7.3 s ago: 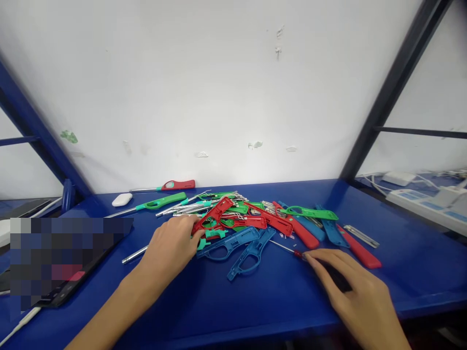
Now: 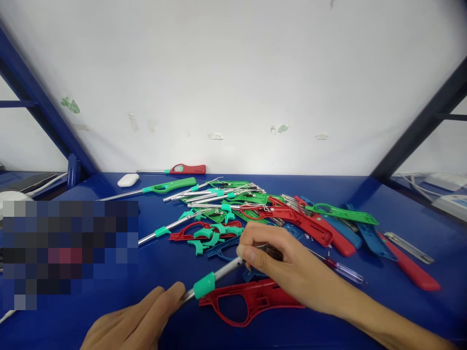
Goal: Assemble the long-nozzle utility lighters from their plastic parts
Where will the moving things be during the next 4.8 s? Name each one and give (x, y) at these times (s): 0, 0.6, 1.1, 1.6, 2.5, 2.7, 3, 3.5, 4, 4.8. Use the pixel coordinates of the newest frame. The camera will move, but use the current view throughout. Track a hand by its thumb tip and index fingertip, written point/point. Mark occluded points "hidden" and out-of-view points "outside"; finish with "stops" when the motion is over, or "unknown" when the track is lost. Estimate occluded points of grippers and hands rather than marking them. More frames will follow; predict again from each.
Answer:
red lighter shell half: (252, 299) (252, 299) (252, 299) (246, 303) (248, 301) (250, 303) (253, 309) (254, 312) stops
metal nozzle tube with teal collar: (204, 286) (206, 290) (186, 300) (170, 307) (167, 310) (167, 311) (164, 306) (164, 302) stops
right hand: (234, 250)/(250, 271) (226, 263)/(239, 283) (225, 271)/(229, 285) (216, 300)/(207, 294) (237, 305)/(217, 305) (238, 302)/(219, 303) (270, 301)/(257, 275) (271, 302)/(267, 309) (263, 307)/(265, 318) (265, 317)/(261, 317)

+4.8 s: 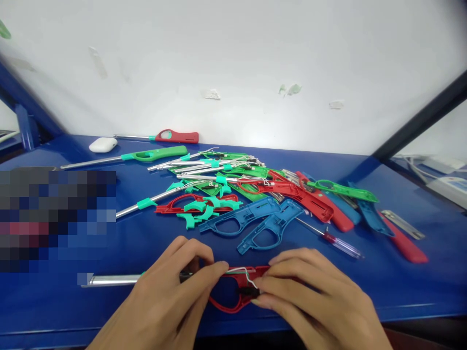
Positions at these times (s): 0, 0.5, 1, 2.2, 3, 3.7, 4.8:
metal nozzle tube with teal collar: (144, 279) (145, 279) (143, 276) (143, 276) (145, 277) (156, 261) (154, 260)
teal plastic trigger: (188, 221) (188, 221) (187, 221) (231, 288) (241, 300) (236, 289) (236, 283)
left hand: (203, 273)/(232, 267) (198, 277)/(231, 265) (188, 225)/(185, 214) (186, 276)/(227, 273) (200, 285)/(232, 288) (196, 279)/(228, 278) (198, 274)/(228, 271)
right hand: (263, 295)/(257, 292) (266, 290)/(255, 290) (266, 293)/(255, 287) (276, 289)/(262, 290) (276, 299)/(265, 307) (264, 297)/(259, 297) (264, 292)/(252, 286)

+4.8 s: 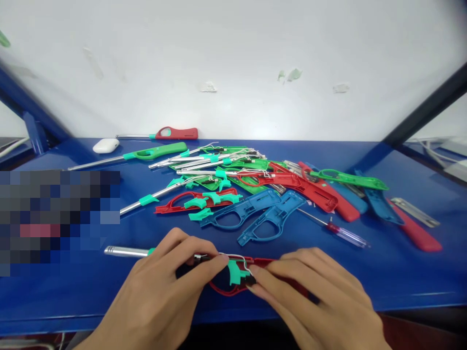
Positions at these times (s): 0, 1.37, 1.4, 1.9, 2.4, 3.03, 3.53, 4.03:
metal nozzle tube with teal collar: (157, 254) hidden hidden (152, 264) (152, 264) (148, 266) (143, 273) hidden
right hand: (263, 282)/(251, 276) (264, 289)/(246, 268) (264, 289)/(247, 269) (266, 290)/(252, 266) (260, 293)/(249, 261) (257, 289)/(235, 263) (340, 233)/(324, 221) (320, 162)/(311, 162)

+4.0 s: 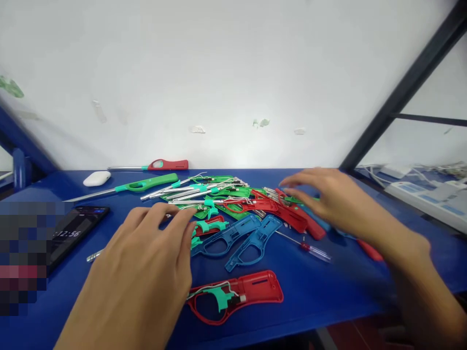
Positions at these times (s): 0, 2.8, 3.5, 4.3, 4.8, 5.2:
clear gas tank with white valve: hidden (287, 249) (265, 247) (268, 247) (269, 252) (267, 262)
right hand: (288, 193)/(282, 191) (239, 270)/(233, 239) (242, 253)/(233, 246) (253, 248)/(238, 232) (251, 252)/(238, 256) (252, 257)/(251, 277)

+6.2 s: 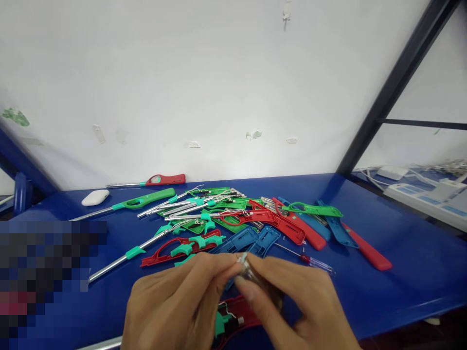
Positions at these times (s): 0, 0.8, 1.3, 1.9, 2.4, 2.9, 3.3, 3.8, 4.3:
red lighter shell half: (236, 317) (233, 319) (230, 322) (226, 322) (227, 321) (232, 317) (228, 319) (228, 325) (227, 327)
metal nozzle tube with teal collar: (117, 342) (131, 334) (128, 337) (123, 340) (124, 339) (126, 341) (127, 339) (127, 340) (124, 345)
clear gas tank with white valve: (259, 282) (256, 305) (244, 326) (241, 334) (245, 317) (255, 281) (251, 301) stops
left hand: (224, 268)/(235, 262) (209, 303)/(220, 292) (204, 300)/(219, 311) (210, 307)/(220, 315) (200, 303)/(217, 300) (197, 314)/(220, 304) (203, 311)/(227, 300) (209, 307)/(229, 307) (205, 310)/(229, 310)
right hand: (246, 274)/(234, 272) (253, 295)/(234, 298) (238, 315)/(239, 317) (238, 320)/(235, 315) (236, 292)/(238, 303) (249, 307)/(236, 281) (246, 309)/(232, 294) (250, 307)/(233, 289) (246, 310)/(229, 295)

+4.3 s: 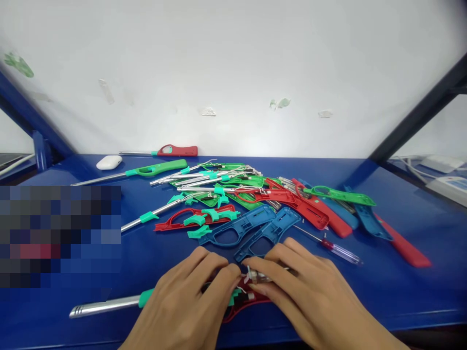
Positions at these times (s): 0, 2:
red lighter shell half: (241, 297) (250, 299)
metal nozzle tube with teal collar: (140, 299) (146, 308)
clear gas tank with white valve: (263, 277) (272, 273)
left hand: (219, 280)/(242, 282) (191, 302)/(215, 289)
right hand: (260, 285)/(243, 268) (273, 284)/(250, 265)

